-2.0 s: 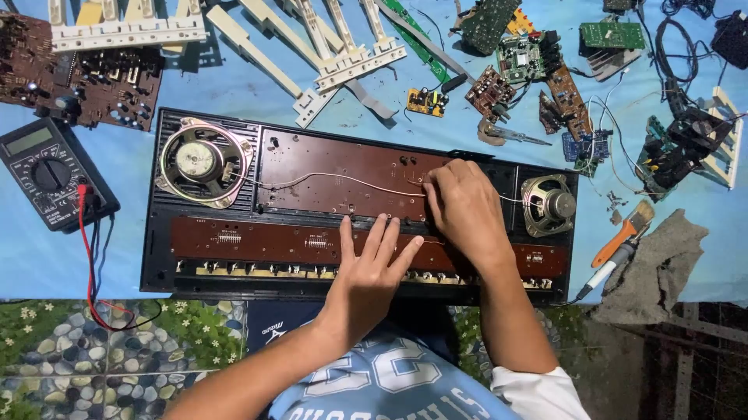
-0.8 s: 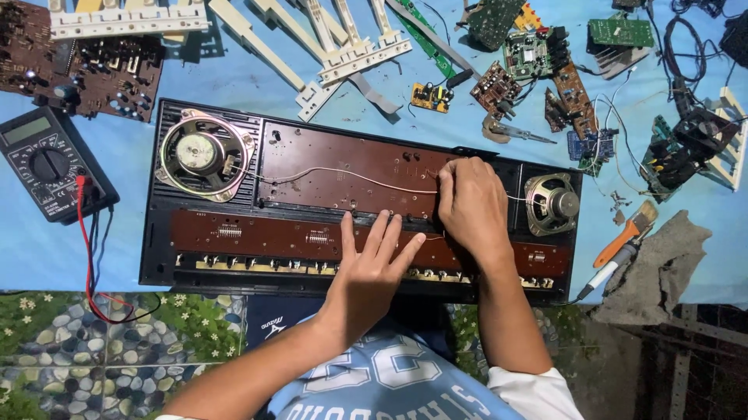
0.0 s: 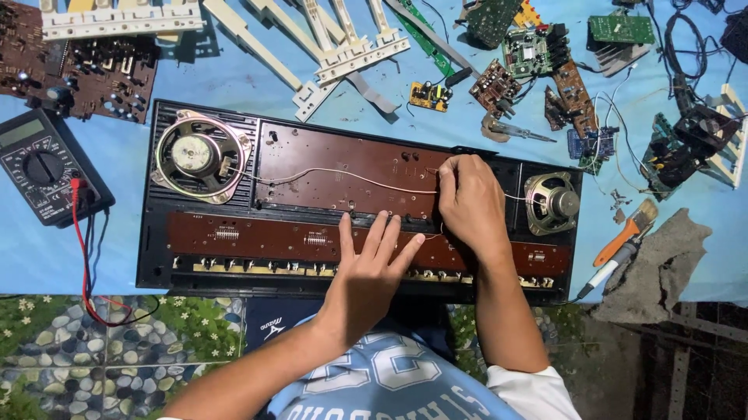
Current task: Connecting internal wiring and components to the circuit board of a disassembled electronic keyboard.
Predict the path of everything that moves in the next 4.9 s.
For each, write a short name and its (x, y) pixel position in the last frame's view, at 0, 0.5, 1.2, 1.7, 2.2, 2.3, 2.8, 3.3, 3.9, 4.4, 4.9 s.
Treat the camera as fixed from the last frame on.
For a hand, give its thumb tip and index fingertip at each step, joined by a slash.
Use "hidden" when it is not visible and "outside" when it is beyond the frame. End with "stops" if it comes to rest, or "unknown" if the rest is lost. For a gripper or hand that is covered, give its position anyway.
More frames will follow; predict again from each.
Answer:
left hand: (388, 268)/(420, 235) (389, 267)/(421, 235) (395, 263)/(417, 230) (392, 260)/(415, 232) (393, 260)/(413, 231) (396, 260)/(412, 231) (396, 255)/(415, 232) (398, 253)/(416, 228) (396, 252)/(416, 230) (398, 250)/(416, 229) (391, 258)/(415, 230)

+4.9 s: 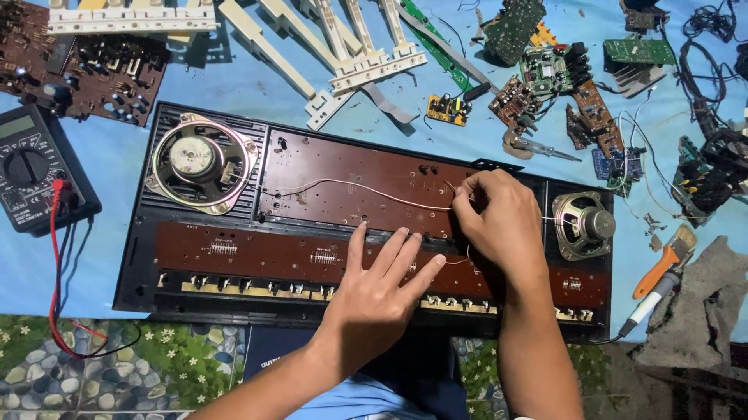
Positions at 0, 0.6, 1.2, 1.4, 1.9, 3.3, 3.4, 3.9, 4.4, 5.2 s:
right hand: (463, 195)/(468, 196) (459, 189)/(462, 180) (465, 187)/(464, 185) (463, 186)/(466, 187) (461, 184)/(465, 183) (458, 180)/(460, 179) (459, 179)/(461, 180) (460, 180)/(461, 182) (458, 180)/(461, 182) (454, 182)/(458, 183)

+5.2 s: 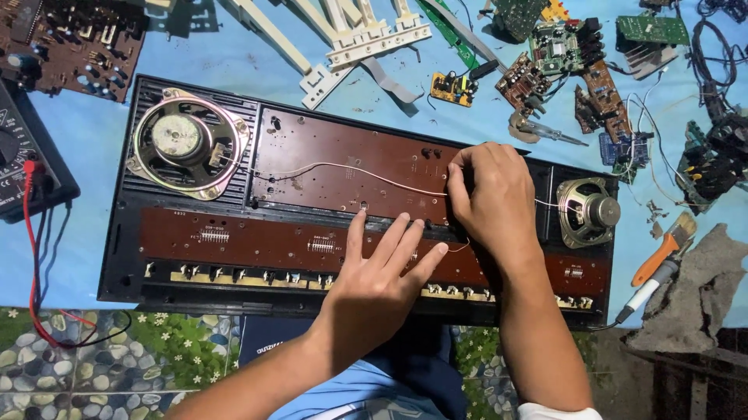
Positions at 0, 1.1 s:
short thin jumper wire: (449, 170) (457, 133)
left hand: (418, 276)/(436, 242) (421, 265)/(449, 227)
right hand: (458, 168)/(462, 169) (461, 142)/(468, 139)

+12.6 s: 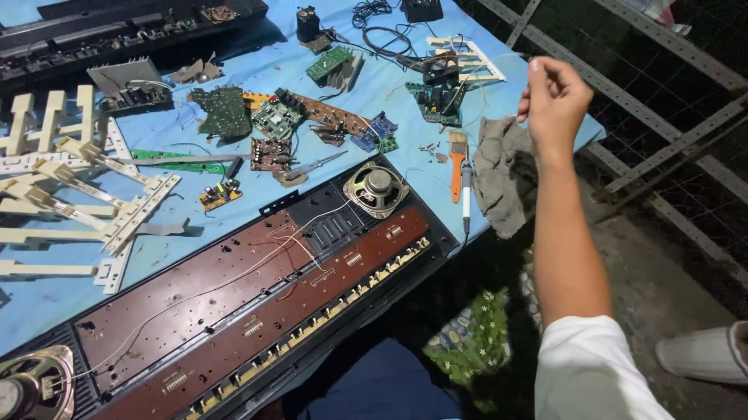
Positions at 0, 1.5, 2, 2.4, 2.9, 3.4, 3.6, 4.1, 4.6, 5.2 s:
loose white wire piece: hidden hidden hidden (426, 151) (333, 372) (321, 394) (322, 390) (325, 380) (321, 374) (307, 388)
right hand: (532, 65)/(529, 65) (483, 132)/(492, 99) (413, 170)/(410, 167) (434, 154)/(431, 146) (348, 370)/(340, 363) (336, 348)/(334, 349) (338, 334)/(333, 337) (345, 317)/(342, 316) (343, 311)/(338, 310) (343, 322)/(338, 317)

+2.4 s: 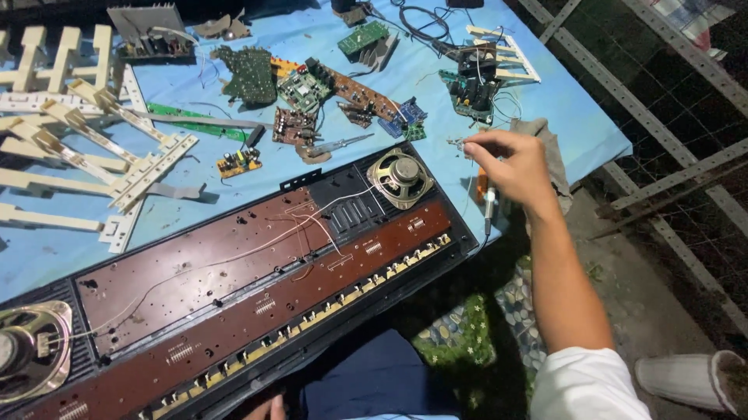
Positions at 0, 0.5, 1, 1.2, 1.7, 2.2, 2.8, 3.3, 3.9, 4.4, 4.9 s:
loose white wire piece: (460, 144) (350, 355) (336, 375) (338, 372) (342, 362) (338, 356) (323, 368) (334, 371) (334, 375) (286, 379) outside
right hand: (468, 147)/(466, 139) (363, 355)/(357, 347) (356, 331)/(354, 332) (359, 318)/(355, 320) (369, 302)/(366, 300) (367, 296)/(362, 294) (365, 306)/(361, 301) (372, 308)/(371, 306) (377, 308)/(375, 308) (353, 331)/(345, 297) outside

